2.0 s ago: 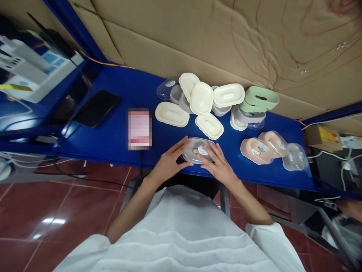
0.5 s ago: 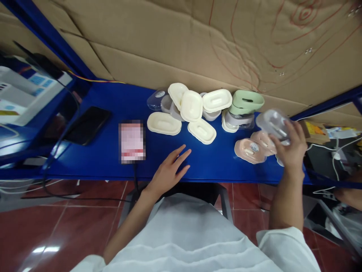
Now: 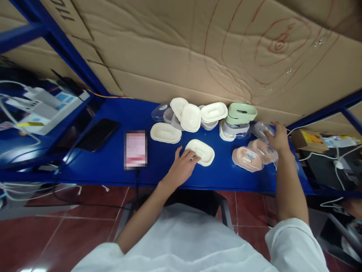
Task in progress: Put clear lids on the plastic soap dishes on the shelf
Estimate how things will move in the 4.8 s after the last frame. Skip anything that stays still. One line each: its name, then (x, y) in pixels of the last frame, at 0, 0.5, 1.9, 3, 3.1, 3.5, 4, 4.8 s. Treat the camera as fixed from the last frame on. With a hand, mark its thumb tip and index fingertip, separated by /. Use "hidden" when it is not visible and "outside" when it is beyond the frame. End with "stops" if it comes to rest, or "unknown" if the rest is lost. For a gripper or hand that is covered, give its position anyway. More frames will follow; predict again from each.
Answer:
cream soap dish tray: (200, 152) (193, 166) hidden hidden hidden hidden hidden hidden
green soap dish: (242, 112) (246, 115) (189, 163) (188, 165) (188, 165) (189, 166) (192, 162) (197, 168)
clear lid with sticker: (160, 113) (160, 113) (160, 113) (161, 112) (159, 112) (190, 163) (193, 161) (197, 166)
left hand: (194, 161)/(201, 159) (184, 176)/(186, 174) (183, 177)/(187, 170) (168, 118)/(158, 108) (166, 118)/(158, 110) (173, 176)/(185, 157) (185, 171)/(188, 152) (188, 181)/(189, 159)
right hand: (263, 127)/(267, 124) (244, 128)/(244, 124) (194, 179)/(187, 171) (193, 178)/(189, 170) (193, 178)/(189, 168) (195, 178)/(203, 157) (198, 174)/(197, 159) (203, 182)/(203, 166)

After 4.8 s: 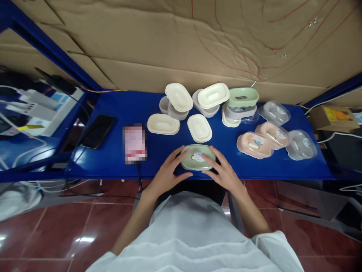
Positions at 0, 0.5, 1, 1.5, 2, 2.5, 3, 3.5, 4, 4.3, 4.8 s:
cream soap dish tray: (163, 124) (164, 124) (181, 147) (191, 153) (188, 153) (186, 152) (185, 149) (185, 147) (185, 147) (185, 150) hidden
cream soap dish tray: (200, 128) (200, 128) (200, 128) (200, 128) (209, 128) (200, 128) stops
green soap dish: (198, 158) (290, 181) (286, 162) stops
gray soap dish: (206, 109) (206, 109) (206, 109) (206, 109) (206, 109) (206, 109) (206, 109) (206, 109) (204, 107) (206, 108) (186, 153)
clear lid with sticker: (198, 156) (292, 180) (288, 161) stops
left hand: (190, 172)/(189, 150) (176, 143)/(168, 128) (179, 159)/(183, 153) (186, 165)/(189, 163) (183, 164)/(185, 162) (180, 161)/(182, 161) (179, 161)/(184, 155) (178, 158)/(184, 154) (177, 159)/(183, 156) (178, 162)/(183, 160) (177, 167)/(182, 158)
right hand: (206, 172)/(204, 156) (281, 191)/(306, 185) (273, 175)/(304, 166) (216, 156)/(210, 146) (181, 126)/(177, 115) (199, 119)/(198, 118) (207, 121)/(205, 121) (207, 124)/(207, 123) (207, 118)/(206, 111) (211, 118)/(210, 114) (197, 169)/(190, 161)

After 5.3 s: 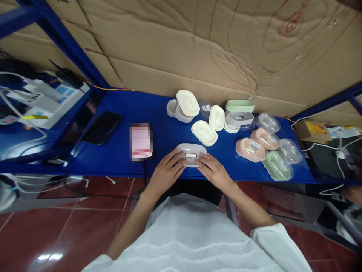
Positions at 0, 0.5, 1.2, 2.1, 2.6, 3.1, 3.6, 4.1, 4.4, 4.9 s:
cream soap dish tray: (204, 133) (204, 133) (204, 133) (204, 133) (204, 133) (204, 133) (204, 133) (201, 139) (201, 144) (196, 150)
cream soap dish tray: (217, 118) (217, 118) (217, 118) (217, 118) (217, 118) (217, 118) (217, 118) (217, 118) (217, 119) (197, 130)
gray soap dish: (191, 155) (194, 154) (192, 157) (190, 162) (189, 161) (192, 163) (183, 149) (166, 122) stops
clear lid with sticker: (205, 109) (206, 108) (191, 154) (191, 160) (190, 159) (192, 161) (183, 148) (166, 120) stops
left hand: (183, 168)/(188, 162) (188, 166)/(190, 161) (190, 168)/(181, 143) (188, 171)/(186, 148) (188, 171)/(188, 150) (189, 174)/(190, 156) (176, 158)/(179, 143) (163, 131)/(165, 118) (193, 155)/(198, 150) (188, 159)/(192, 155)
right hand: (199, 170)/(193, 163) (201, 117)/(208, 100) (195, 168)/(190, 148) (190, 174)/(184, 159) (189, 173)/(185, 158) (194, 177)/(188, 165) (198, 169)/(201, 149) (206, 156)/(204, 147) (213, 134)/(214, 125) (237, 135)/(234, 128)

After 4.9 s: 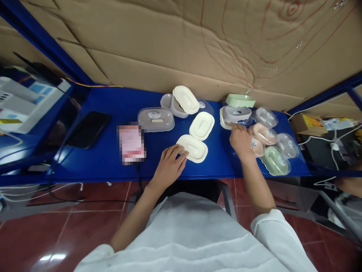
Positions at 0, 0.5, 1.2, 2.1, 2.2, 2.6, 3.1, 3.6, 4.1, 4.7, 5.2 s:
cream soap dish tray: (192, 148) (193, 152) (189, 152) (183, 155) (178, 157) hidden hidden hidden hidden hidden hidden
gray soap dish: (238, 114) (236, 109) (227, 122) (216, 135) (202, 149) (182, 155) (184, 154) (190, 159) (192, 161) (192, 162) (189, 159)
clear lid with sticker: hidden hidden (207, 154) (207, 154) (207, 154) (207, 154) (207, 154) (219, 156) (190, 161) (190, 161) (189, 158)
left hand: (185, 159)/(189, 154) (187, 162)/(190, 159) (189, 163)/(188, 163) (180, 167)/(181, 163) (180, 168)/(178, 157) (175, 169)/(176, 153) (178, 169)/(179, 154) (183, 171)/(184, 159) (191, 174)/(187, 150) (190, 173)/(189, 150) (187, 171)/(190, 157)
right hand: (235, 131)/(231, 124) (237, 122)/(233, 115) (227, 135)/(228, 127) (208, 152)/(204, 142) (197, 162)/(191, 154) (177, 171)/(170, 162) (188, 168)/(183, 158) (215, 159)/(221, 145) (188, 175)/(187, 153) (197, 175)/(190, 165) (200, 169)/(194, 153)

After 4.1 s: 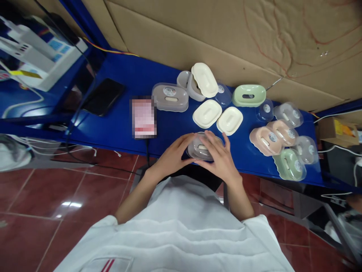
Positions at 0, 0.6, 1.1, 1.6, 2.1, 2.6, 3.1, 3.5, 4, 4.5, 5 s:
cream soap dish tray: (207, 113) (207, 113) (207, 113) (207, 113) (207, 113) (207, 113) (207, 113) (207, 113) (207, 113) (207, 113) (240, 115)
cream soap dish tray: (230, 121) (230, 121) (230, 121) (217, 136) (209, 147) hidden hidden hidden hidden hidden hidden
green soap dish: (249, 95) (249, 95) (249, 95) (249, 95) (241, 107) (208, 145) (207, 147) (207, 149) (205, 151) (207, 151) (216, 142)
gray soap dish: (202, 147) (201, 147) (200, 143) (179, 120) stops
clear lid with sticker: (204, 145) (201, 145) (201, 142) (179, 118) stops
clear lid with sticker: hidden hidden hidden hidden (253, 97) (253, 97) (248, 102) (231, 128) (207, 150) (208, 150) (218, 141)
left hand: (198, 160)/(198, 135) (197, 159)/(200, 136) (195, 156)/(200, 143) (189, 148)/(198, 138) (199, 157)/(202, 155) (197, 157)/(204, 151) (197, 158)/(201, 153) (197, 159)/(201, 146) (199, 162)/(200, 137) (198, 162)/(201, 139) (211, 152)/(209, 134)
right hand: (195, 160)/(198, 139) (203, 162)/(198, 151) (207, 157)/(205, 140) (225, 146)/(219, 136) (239, 116)/(236, 112) (212, 159)/(202, 151) (239, 110)/(244, 96) (225, 139)/(227, 121) (205, 164)/(200, 150) (221, 140)/(211, 124) (239, 127)/(237, 121)

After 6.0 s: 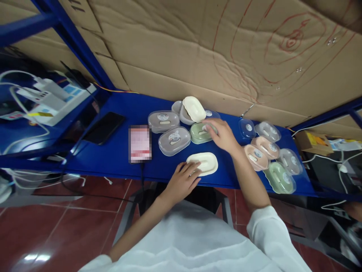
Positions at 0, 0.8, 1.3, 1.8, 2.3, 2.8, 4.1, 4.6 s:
cream soap dish tray: (203, 163) (194, 159) (196, 165) hidden hidden hidden hidden hidden
cream soap dish tray: (194, 109) (226, 125) stops
gray soap dish: (186, 117) (186, 117) (196, 111) (198, 162) (198, 164) (197, 165) (198, 166) (196, 163)
clear lid with sticker: (212, 116) (212, 116) (212, 116) (212, 116) (212, 116) (215, 118) (199, 166) (195, 161)
left hand: (200, 178)/(202, 174) (191, 171)/(192, 170) (191, 176)/(193, 170) (190, 175)/(196, 167) (192, 176)/(194, 170) (191, 176)/(193, 171) (191, 178)/(195, 164) (187, 175)/(187, 158)
right hand: (207, 127)/(201, 125) (218, 119)/(217, 119) (201, 121)/(200, 118) (206, 181)/(202, 170) (223, 144)/(216, 137) (219, 126)/(220, 117) (207, 181)/(204, 171) (214, 178)/(219, 160)

